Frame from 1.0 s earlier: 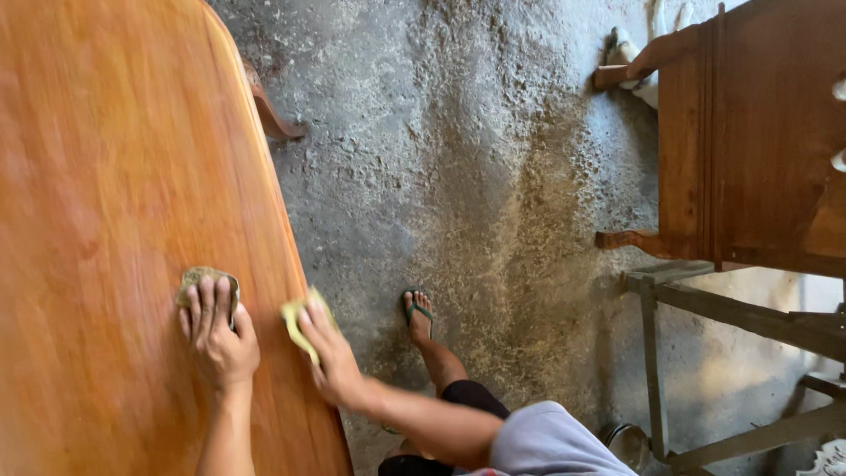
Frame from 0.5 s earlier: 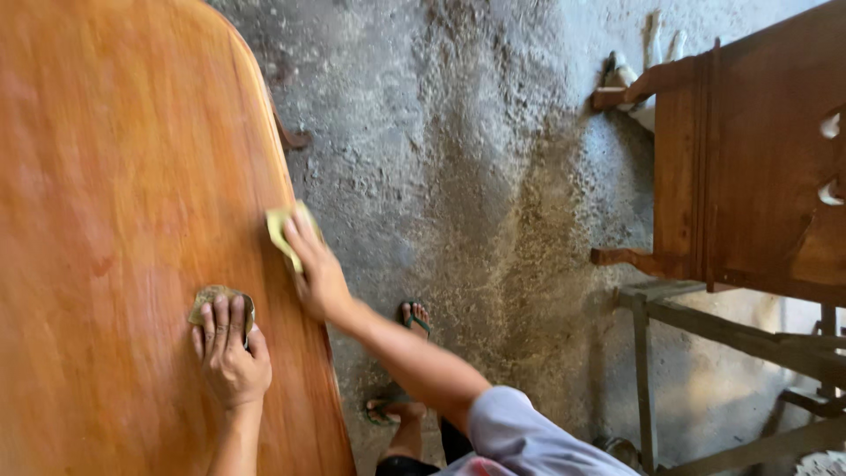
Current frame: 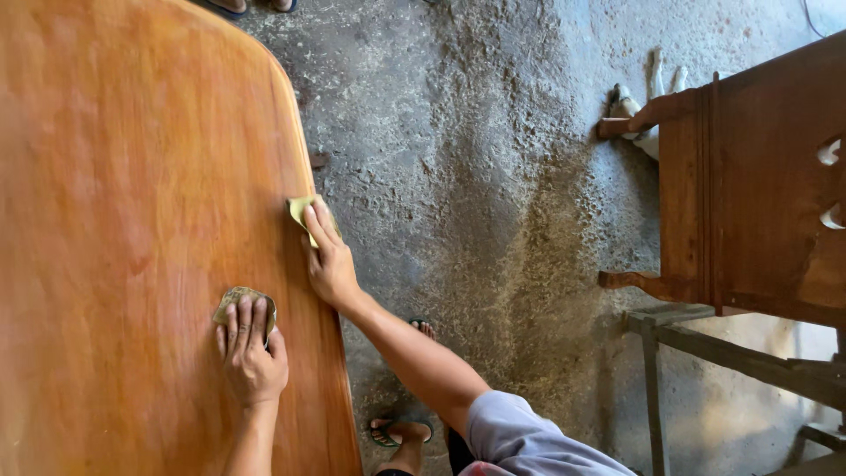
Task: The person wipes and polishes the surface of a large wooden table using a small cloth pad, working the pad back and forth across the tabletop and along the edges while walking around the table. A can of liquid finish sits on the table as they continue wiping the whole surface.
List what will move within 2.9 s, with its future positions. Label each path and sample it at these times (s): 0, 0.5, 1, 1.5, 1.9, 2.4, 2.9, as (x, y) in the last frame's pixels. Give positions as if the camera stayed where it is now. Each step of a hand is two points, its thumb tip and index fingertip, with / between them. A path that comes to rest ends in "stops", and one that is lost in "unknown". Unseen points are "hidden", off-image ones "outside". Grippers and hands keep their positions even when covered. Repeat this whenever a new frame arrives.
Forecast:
yellow folded pad with a dark side: (308, 216) (304, 211) (309, 205) (316, 157) (375, 310) (408, 329) (232, 169)
worn brownish-green pad: (246, 311) (246, 312) (250, 314) (249, 313) (240, 322) (249, 313) (218, 318)
left hand: (270, 326)/(262, 300) (271, 329)/(263, 302) (275, 331)/(266, 304) (274, 332)/(266, 304) (267, 341)/(258, 313) (275, 327)/(265, 301) (250, 318)/(219, 310)
right hand: (319, 257)/(311, 217) (316, 256)/(310, 218) (320, 249)/(315, 217) (315, 182)/(311, 174) (364, 311)/(351, 315) (415, 335)/(421, 346) (247, 198)/(222, 176)

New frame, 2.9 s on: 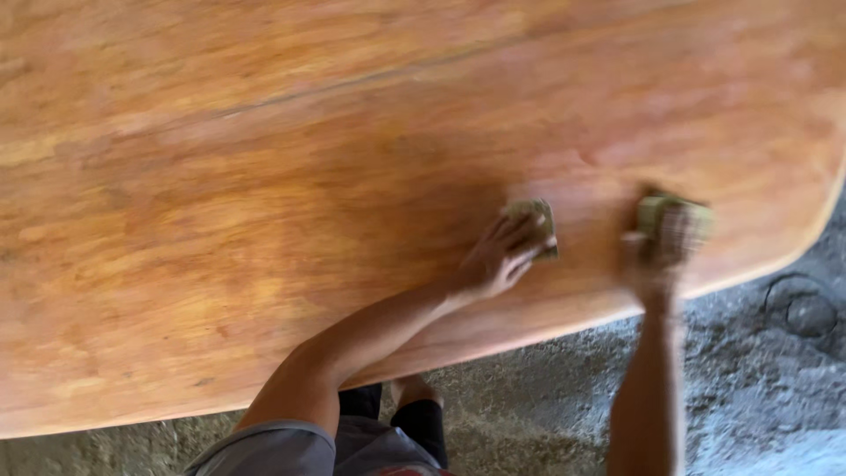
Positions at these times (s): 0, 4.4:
yellow folded pad with a dark side: (674, 218) (312, 97)
worn brownish-green pad: (531, 226) (30, 268)
left hand: (529, 252)/(545, 230) (37, 267)/(20, 258)
right hand: (640, 230)/(664, 208) (266, 116)/(268, 76)

